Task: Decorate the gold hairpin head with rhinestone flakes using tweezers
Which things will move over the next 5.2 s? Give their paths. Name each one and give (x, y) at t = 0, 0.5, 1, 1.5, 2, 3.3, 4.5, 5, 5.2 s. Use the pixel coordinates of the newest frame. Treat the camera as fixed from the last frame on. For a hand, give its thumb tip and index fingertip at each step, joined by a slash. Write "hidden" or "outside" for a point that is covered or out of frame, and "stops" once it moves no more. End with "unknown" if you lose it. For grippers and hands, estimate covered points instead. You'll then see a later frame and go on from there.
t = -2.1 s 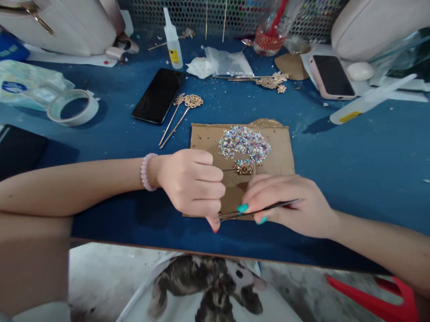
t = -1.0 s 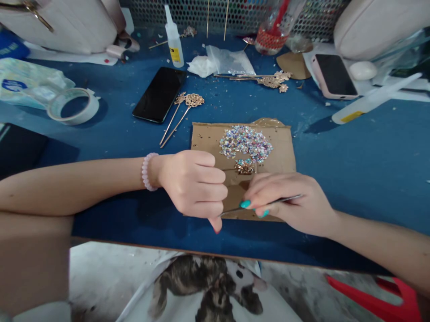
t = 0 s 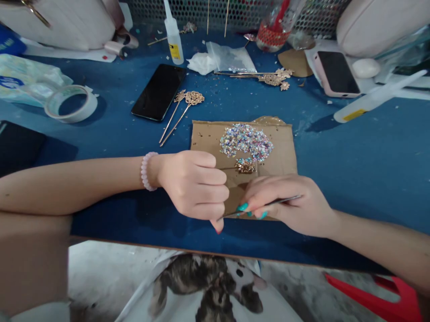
right hand: (249, 213)/(246, 217) (251, 210)/(246, 211) (251, 221)/(247, 219) (250, 220)/(248, 217) (251, 217)/(250, 216) (252, 220)/(250, 217) (252, 216)/(248, 218) (253, 222)/(249, 219) (251, 222)/(248, 220)

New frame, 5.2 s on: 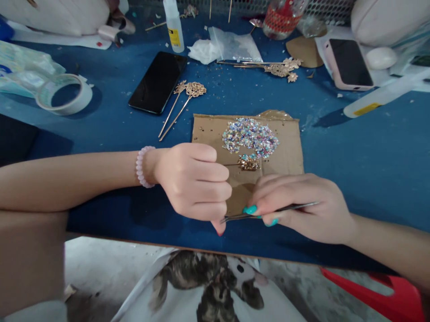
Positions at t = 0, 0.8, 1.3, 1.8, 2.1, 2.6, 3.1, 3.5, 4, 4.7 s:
metal tweezers: (271, 211) (274, 217) (273, 212) (286, 190) (292, 185) (293, 176) (292, 167) (269, 170) (289, 157) (291, 156)
left hand: (224, 235)/(206, 195) (223, 241)/(207, 198) (228, 240)/(206, 199) (236, 189)/(233, 190) (239, 183)/(243, 181) (241, 184)/(238, 185) (243, 182)/(227, 189) (237, 180)/(211, 193) (243, 171)/(226, 188) (242, 178)/(217, 186)
right hand: (256, 223)/(252, 220) (257, 231)/(253, 224) (256, 221)/(253, 222) (267, 191)/(268, 195) (278, 181)/(275, 186) (277, 184)/(273, 180) (275, 170)/(278, 170) (257, 210)/(237, 211) (268, 185)/(241, 175) (269, 189)/(246, 174)

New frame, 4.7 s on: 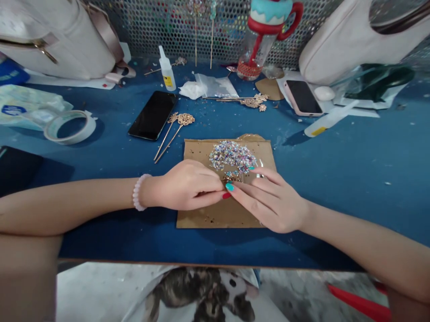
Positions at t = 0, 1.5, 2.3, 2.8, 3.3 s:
metal tweezers: (261, 172) (267, 211) (267, 195) (269, 185) (264, 191)
left hand: (226, 191)/(206, 200) (226, 200)/(224, 203) (226, 194)/(223, 200) (227, 200)/(221, 204) (195, 253)/(170, 255)
right hand: (247, 199)/(229, 188) (261, 231)/(249, 230) (270, 193)/(246, 208) (256, 176)/(252, 183) (248, 187)/(253, 192)

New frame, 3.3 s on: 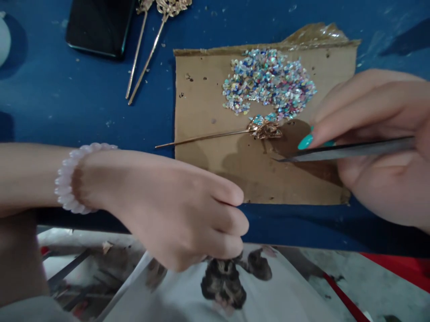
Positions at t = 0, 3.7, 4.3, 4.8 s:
metal tweezers: (349, 150) (315, 137) (341, 121) (346, 116)
gold hairpin with rhinestones: (262, 129) (262, 109) (266, 106) (264, 115)
left hand: (200, 233)/(165, 238) (236, 119)/(238, 146) (237, 110)/(249, 132) (232, 121)/(247, 137)
right hand: (302, 142)/(315, 154) (323, 139)/(303, 148) (318, 127)/(312, 130) (323, 122)/(313, 129)

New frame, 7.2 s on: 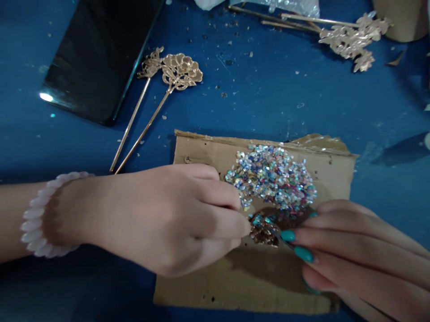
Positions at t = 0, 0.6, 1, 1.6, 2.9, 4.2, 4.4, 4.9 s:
metal tweezers: (326, 273) (330, 272) (332, 272) (332, 270) (334, 254) (340, 252) (340, 249) (343, 245)
gold hairpin with rhinestones: (263, 230) (263, 230) (262, 230) (262, 230) (269, 235) (260, 247) stops
left hand: (243, 239)/(224, 244) (241, 238)/(221, 242) (240, 237)/(229, 238) (240, 236)/(231, 238) (231, 243)/(238, 243) (232, 244)/(230, 258) (232, 241)/(234, 249) (234, 244)/(228, 252)
right hand: (306, 277)/(292, 258) (312, 271)/(298, 256) (320, 267)/(300, 254) (322, 267)/(297, 255) (319, 251)/(299, 247) (276, 260)/(272, 241) (258, 263)/(257, 239) (288, 238)/(286, 229)

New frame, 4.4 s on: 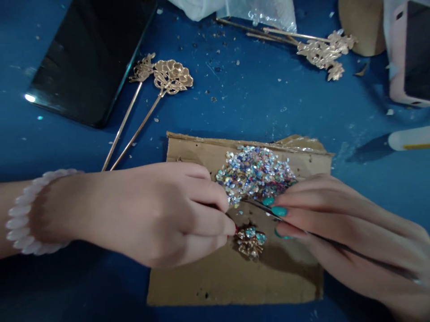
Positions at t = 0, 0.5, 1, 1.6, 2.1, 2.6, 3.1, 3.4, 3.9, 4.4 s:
left hand: (223, 236)/(226, 245) (224, 238)/(220, 248) (224, 237)/(222, 245) (225, 235)/(216, 250) (223, 234)/(217, 248) (224, 235)/(223, 241) (225, 236)/(218, 245) (225, 235)/(220, 244) (224, 238)/(221, 243) (223, 237)/(220, 249)
right hand: (246, 255)/(245, 234) (274, 230)/(272, 222) (274, 229)/(272, 220) (275, 232)/(273, 221) (283, 210)/(277, 219) (280, 224)/(278, 222) (272, 231)/(268, 222) (234, 240)/(236, 216) (285, 237)/(278, 226) (280, 230)/(278, 222)

